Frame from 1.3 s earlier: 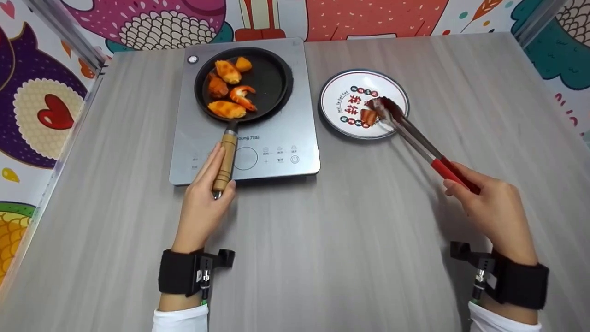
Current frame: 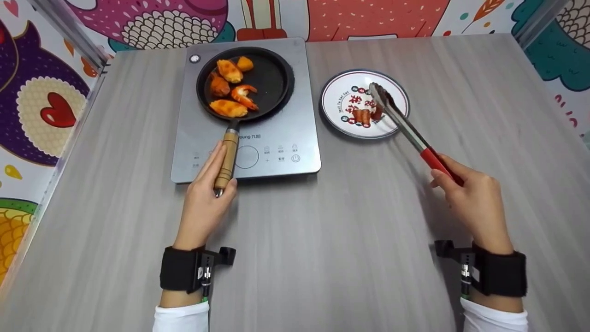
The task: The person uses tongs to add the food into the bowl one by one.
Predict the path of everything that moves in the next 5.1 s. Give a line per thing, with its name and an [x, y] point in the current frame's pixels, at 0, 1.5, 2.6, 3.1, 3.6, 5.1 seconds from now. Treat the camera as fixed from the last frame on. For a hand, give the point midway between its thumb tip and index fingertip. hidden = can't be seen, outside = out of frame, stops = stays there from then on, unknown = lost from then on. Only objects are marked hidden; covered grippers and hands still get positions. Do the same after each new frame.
metal tongs with red handles: [414, 136] [380, 129] [313, 108] [304, 97] [295, 89] [287, 86]
dark red meat piece: [383, 103] [343, 97] [275, 80] [267, 73] [259, 73] [253, 74]
right hand: [434, 168] [405, 166] [335, 142] [325, 129] [316, 121] [316, 115]

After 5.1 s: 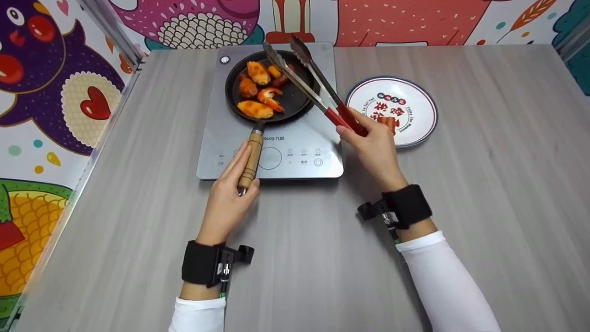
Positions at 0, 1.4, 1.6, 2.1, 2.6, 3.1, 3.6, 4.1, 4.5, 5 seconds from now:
metal tongs with red handles: [314, 90] [377, 110] [385, 124] [418, 127] [434, 142] [435, 153] [434, 154] [425, 153] stops
right hand: [341, 121] [398, 153] [410, 164] [447, 174] [467, 183] [466, 188] [463, 186] [453, 184] [448, 185] [447, 186]

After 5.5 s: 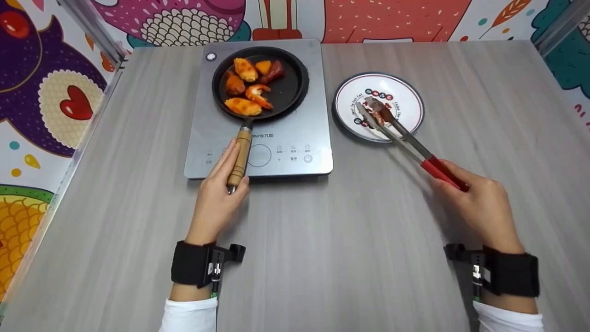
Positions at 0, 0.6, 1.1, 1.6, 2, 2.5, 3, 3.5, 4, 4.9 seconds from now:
metal tongs with red handles: [411, 146] [410, 139] [410, 130] [390, 111] [344, 97] [320, 100] [313, 107] [313, 107] [319, 96] [399, 136]
striped pork belly piece: [380, 115] [382, 109] [383, 99] [360, 82] [303, 73] [285, 76] [277, 85] stops
right hand: [437, 178] [436, 171] [437, 164] [416, 143] [372, 129] [348, 131] [340, 135] [339, 136] [350, 128] [431, 168]

